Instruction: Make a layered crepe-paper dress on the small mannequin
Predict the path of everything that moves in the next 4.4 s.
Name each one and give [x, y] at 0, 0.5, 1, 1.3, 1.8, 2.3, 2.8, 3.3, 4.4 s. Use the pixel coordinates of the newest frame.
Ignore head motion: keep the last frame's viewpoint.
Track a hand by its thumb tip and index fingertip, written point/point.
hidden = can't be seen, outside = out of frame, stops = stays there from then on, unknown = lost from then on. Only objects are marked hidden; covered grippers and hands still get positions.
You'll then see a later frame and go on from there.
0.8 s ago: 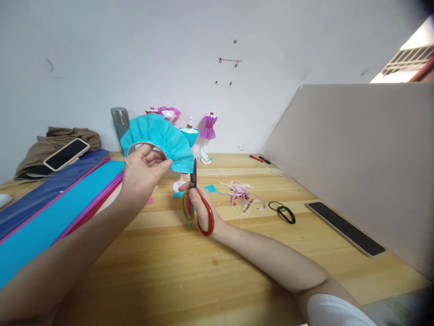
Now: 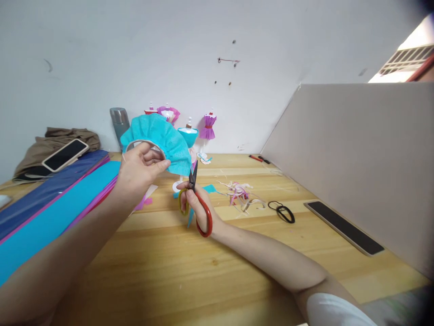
scissors with red and yellow handles: [193, 198] [195, 196] [196, 196] [196, 197] [197, 197] [198, 197] [197, 198] [196, 198] [178, 246]
left hand: [176, 163]/[161, 160] [182, 166]/[166, 164] [178, 167]/[165, 164] [179, 166]/[163, 164] [175, 166]/[163, 163] [179, 167]/[163, 163] [175, 166]/[162, 163] [178, 166]/[162, 163] [161, 160]/[148, 154]

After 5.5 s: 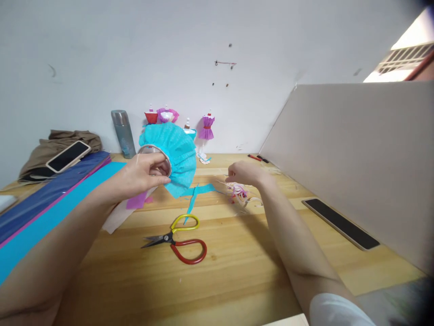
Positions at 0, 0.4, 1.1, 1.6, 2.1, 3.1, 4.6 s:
turquoise pleated paper skirt on a ring: [174, 151] [186, 178] [189, 255] [178, 273] [171, 256] [190, 201] [189, 196]
left hand: [174, 179]/[165, 177] [170, 198]/[167, 203] [157, 257]/[159, 254] [158, 261]/[157, 260] [156, 235]/[154, 232] [180, 184]/[178, 186] [176, 183]/[168, 186]
right hand: [222, 178]/[231, 179] [219, 160]/[222, 169] [188, 193]/[183, 210] [192, 214]/[178, 215] [189, 216]/[186, 228] [195, 191]/[204, 200] [196, 187]/[202, 196]

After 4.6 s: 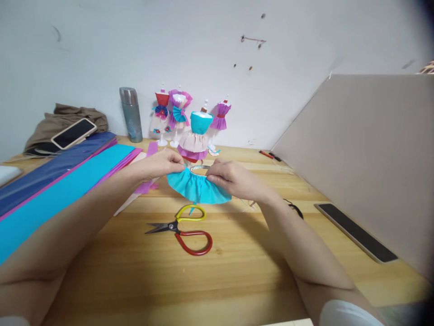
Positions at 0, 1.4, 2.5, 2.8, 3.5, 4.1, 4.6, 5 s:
turquoise pleated paper skirt on a ring: [197, 186] [149, 182] [155, 169] [159, 158] stops
left hand: [185, 171]/[177, 173] [152, 171]/[141, 172] [150, 167]/[151, 167] [151, 187]/[154, 185] [158, 184]/[157, 190] [157, 186]/[157, 186] unknown
right hand: [207, 177]/[212, 187] [197, 189]/[194, 190] [184, 222]/[186, 227] [184, 222]/[185, 226] [184, 216]/[183, 220] [193, 183]/[191, 187] [201, 174]/[201, 178] [207, 156]/[207, 163]

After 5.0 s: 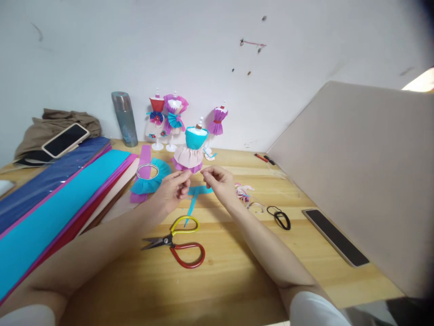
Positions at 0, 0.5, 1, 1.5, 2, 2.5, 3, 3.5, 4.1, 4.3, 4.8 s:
left hand: [195, 170]/[190, 177] [192, 163]/[184, 173] [190, 163]/[186, 171] [192, 161]/[186, 171] [192, 163]/[186, 171] [195, 164]/[187, 174] [194, 165]/[190, 178] [186, 144]/[179, 130] [196, 156]/[197, 123] [198, 153]/[198, 125] [199, 153]/[199, 136]
right hand: [201, 172]/[202, 177] [196, 169]/[201, 178] [201, 157]/[210, 143] [195, 166]/[198, 176] [194, 165]/[199, 173] [193, 166]/[197, 175] [191, 166]/[200, 175] [193, 164]/[200, 171] [200, 164]/[204, 174] [191, 166]/[199, 176] [190, 164]/[198, 173]

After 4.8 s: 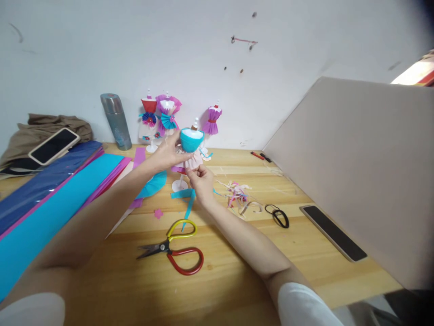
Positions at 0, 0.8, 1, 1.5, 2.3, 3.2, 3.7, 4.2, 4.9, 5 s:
small mannequin with turquoise bodice and layered pink skirt: [189, 155] [188, 154] [188, 155] [188, 155] [188, 154] [187, 155] [186, 156] [188, 157] [213, 170] [213, 169]
left hand: [194, 155]/[193, 138] [186, 162]/[190, 144] [186, 163]/[190, 146] [185, 163]/[191, 148] [191, 160]/[193, 145] [185, 169]/[176, 140] [184, 176]/[179, 179] [189, 174]/[185, 177] [195, 174]/[186, 177] [197, 173]/[186, 177]
right hand: [184, 166]/[193, 175] [188, 166]/[194, 176] [185, 167]/[193, 177] [186, 168]/[192, 177] [187, 168]/[194, 177] [200, 163]/[202, 175] [186, 146]/[195, 122] [190, 118]/[190, 124] [235, 133]/[234, 140] [235, 133]/[234, 140]

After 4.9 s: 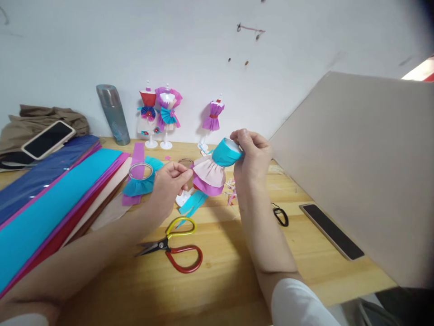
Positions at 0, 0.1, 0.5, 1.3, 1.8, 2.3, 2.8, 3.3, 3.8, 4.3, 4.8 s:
left hand: [196, 171]/[186, 175] [197, 171]/[186, 174] [203, 174]/[195, 171] [203, 173]/[197, 171] [190, 169]/[190, 166] [185, 171]/[194, 164] [191, 170]/[197, 162] [189, 168]/[195, 171] [191, 173]/[196, 165] [189, 179]/[187, 181] [199, 172]/[187, 186]

